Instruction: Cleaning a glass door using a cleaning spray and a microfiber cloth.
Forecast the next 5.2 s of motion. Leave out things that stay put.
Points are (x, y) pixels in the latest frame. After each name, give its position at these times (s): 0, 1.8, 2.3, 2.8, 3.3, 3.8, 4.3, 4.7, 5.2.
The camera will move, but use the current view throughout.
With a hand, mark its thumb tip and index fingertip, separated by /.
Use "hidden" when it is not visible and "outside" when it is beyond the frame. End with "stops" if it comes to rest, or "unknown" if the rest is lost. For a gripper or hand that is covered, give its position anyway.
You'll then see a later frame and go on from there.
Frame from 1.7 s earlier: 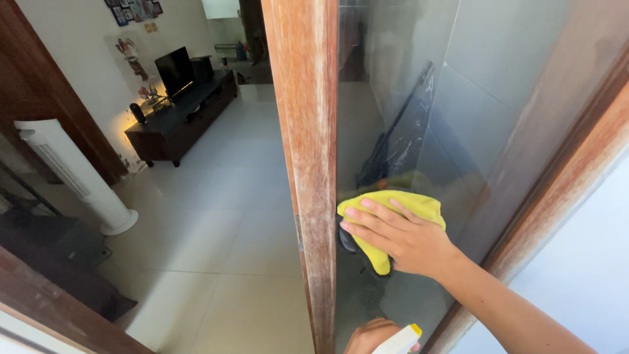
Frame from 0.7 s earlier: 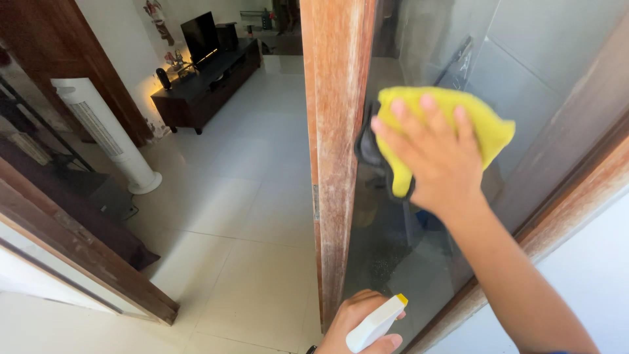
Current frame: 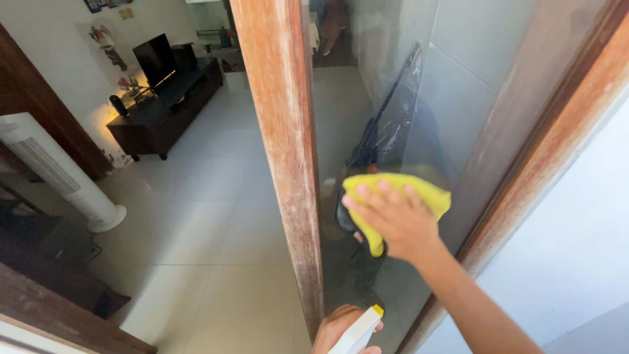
yellow microfiber cloth: (391, 204) (554, 13) (462, 166) (442, 213) (429, 242) (488, 117) (443, 201) (395, 184) (457, 111)
yellow spray bottle with white trigger head: (356, 334) (388, 326) (391, 326) (395, 330) (383, 339) (370, 332) (356, 323) (344, 319) (343, 323)
left hand: (380, 352)/(374, 326) (399, 331)/(406, 322) (402, 332)/(409, 323) (404, 334)/(411, 327) outside/(404, 335) (389, 352)/(395, 325) (372, 340)/(379, 319) (358, 341)/(367, 320) (358, 344)/(369, 322)
right hand: (363, 222)/(351, 196) (428, 78)/(465, 13) (403, 179)/(428, 136) unknown

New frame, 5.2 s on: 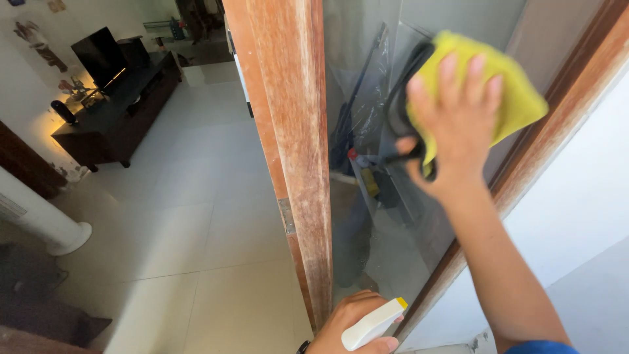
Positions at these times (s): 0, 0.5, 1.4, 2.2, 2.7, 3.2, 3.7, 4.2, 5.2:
yellow microfiber cloth: (467, 93) (493, 61) (382, 203) (376, 258) (464, 158) (402, 271) (430, 212) (420, 213) (450, 163)
yellow spray bottle with white trigger head: (371, 326) (375, 328) (356, 330) (358, 334) (373, 335) (388, 331) (402, 342) (403, 345) (408, 349)
left hand: (394, 346)/(396, 320) (396, 345)/(397, 323) (377, 349)/(380, 323) (380, 351)/(384, 324) (398, 349)/(397, 321) (416, 338)/(410, 313) (430, 346)/(419, 320) (434, 344)/(422, 318) (437, 347)/(424, 321)
right hand: (404, 137)/(413, 89) (416, 106)/(433, 57) (367, 208)/(345, 194) (364, 267)/(349, 254) (411, 198)/(409, 162) (390, 288)/(374, 277) (402, 231)/(394, 209) (410, 221)/(389, 213) (421, 174)/(418, 163)

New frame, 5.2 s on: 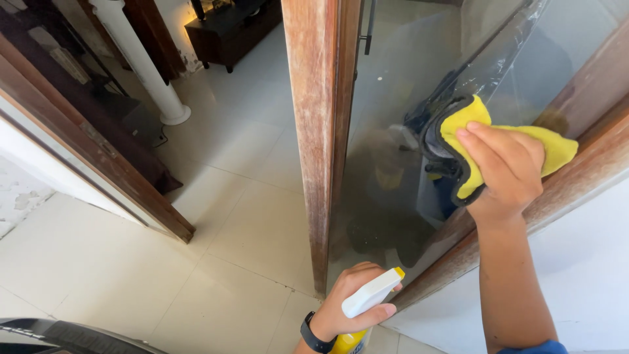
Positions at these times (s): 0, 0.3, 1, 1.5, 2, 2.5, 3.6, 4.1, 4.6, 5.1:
yellow microfiber cloth: (491, 149) (416, 228) (455, 203) (484, 184) (417, 239) (427, 198) (375, 226) (377, 217) (454, 156) (393, 231)
yellow spray bottle with white trigger head: (366, 301) (364, 296) (367, 298) (365, 301) (359, 301) (359, 303) (337, 308) (335, 305) (343, 301) (344, 299)
left hand: (392, 312)/(393, 289) (390, 308)/(392, 285) (392, 311)/(395, 289) (388, 312)/(393, 288) (384, 310)/(388, 288) (383, 312)/(385, 290) (361, 310)/(362, 289) (359, 310)/(361, 289) (367, 308)/(369, 287) (368, 306)/(370, 285)
right hand: (455, 152)/(455, 136) (412, 233)/(399, 220) (432, 214)/(432, 190) (433, 192)/(468, 163) (397, 247)/(399, 226) (394, 208)/(405, 178) (375, 241)/(354, 215) (376, 229)/(358, 205) (404, 176)/(411, 143) (397, 241)/(374, 222)

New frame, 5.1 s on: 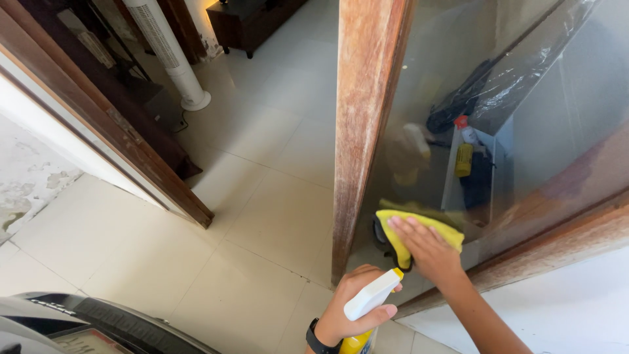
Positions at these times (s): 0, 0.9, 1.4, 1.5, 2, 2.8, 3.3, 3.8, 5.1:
yellow microfiber cloth: (416, 232) (474, 203) (429, 247) (433, 242) (472, 224) (469, 214) (607, 109) (463, 206) (416, 214)
yellow spray bottle with white trigger head: (368, 303) (375, 300) (385, 302) (386, 302) (399, 302) (400, 304) (400, 299) (388, 290) (378, 284)
left hand: (394, 312)/(395, 290) (401, 311)/(403, 289) (410, 314)/(412, 292) (411, 313)/(413, 291) (426, 317)/(428, 295) (425, 318)/(429, 295) (426, 314)/(430, 291) (412, 308)/(419, 285) (395, 306)/(403, 283)
right hand: (419, 243)/(396, 221) (451, 210)/(442, 185) (430, 252)/(412, 233) (430, 250)/(415, 231) (449, 231)/(449, 210) (435, 217)/(447, 195) (510, 134)/(536, 89) (462, 209)/(430, 189) (420, 218)/(388, 200)

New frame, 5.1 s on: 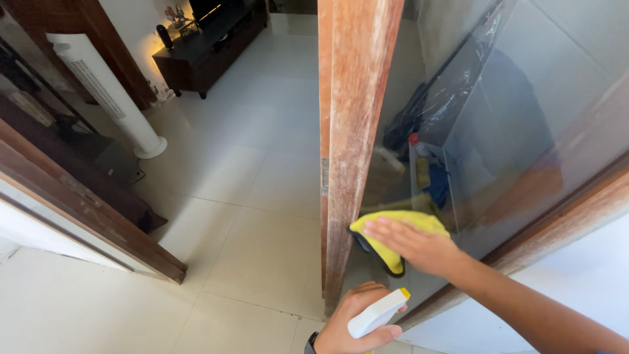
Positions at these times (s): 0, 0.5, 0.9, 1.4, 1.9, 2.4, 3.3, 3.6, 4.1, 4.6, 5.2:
yellow microfiber cloth: (398, 233) (484, 155) (406, 261) (460, 219) (512, 190) (427, 273) (433, 323) (437, 331) (449, 328) (436, 247) (561, 86)
yellow spray bottle with white trigger head: (375, 316) (372, 319) (371, 319) (377, 312) (384, 308) (391, 310) (399, 285) (405, 306) (403, 331) outside outside
left hand: (397, 336)/(399, 309) (392, 338)/(395, 311) (390, 338)/(394, 312) (396, 332)/(399, 308) (405, 322)/(407, 299) (414, 326)/(418, 304) (426, 285)/(429, 262) (428, 312)/(432, 297) (427, 343)/(427, 325) outside outside
right hand: (402, 236)/(369, 223) (450, 171)/(427, 147) (413, 265)/(383, 252) (444, 224)/(421, 207) (485, 201)/(453, 185) (427, 275)/(408, 262) (436, 321)/(435, 310) (442, 332)/(442, 327) (454, 328)/(453, 318) (433, 261)/(411, 248) (460, 149)/(462, 98)

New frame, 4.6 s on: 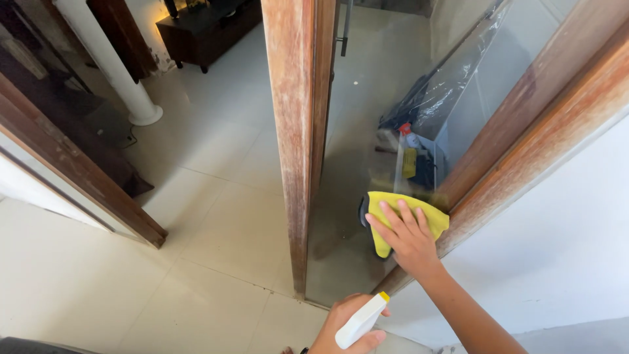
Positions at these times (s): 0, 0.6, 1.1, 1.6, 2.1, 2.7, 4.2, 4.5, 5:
yellow microfiber cloth: (401, 218) (498, 52) (453, 88) (404, 153) (397, 127) (434, 42) (381, 155) (462, 30) (418, 179)
yellow spray bottle with white trigger head: (359, 323) (371, 319) (363, 299) (362, 299) (347, 297) (342, 299) (346, 293) (345, 296) (350, 302)
left hand: (379, 338)/(382, 313) (377, 326)/(380, 320) (371, 305)/(376, 300) (368, 301)/(375, 297) (361, 303)/(367, 293) (352, 303)/(359, 293) (355, 297)/(363, 291) (364, 312)/(366, 294) (370, 320)/(371, 298)
right hand: (398, 232)/(377, 216) (417, 113)/(415, 60) (435, 124)/(382, 102) (415, 165)/(361, 151) (397, 149)/(348, 123) (402, 99)/(359, 56) (383, 168)/(338, 148) (424, 98)/(374, 62) (426, 188)/(379, 173)

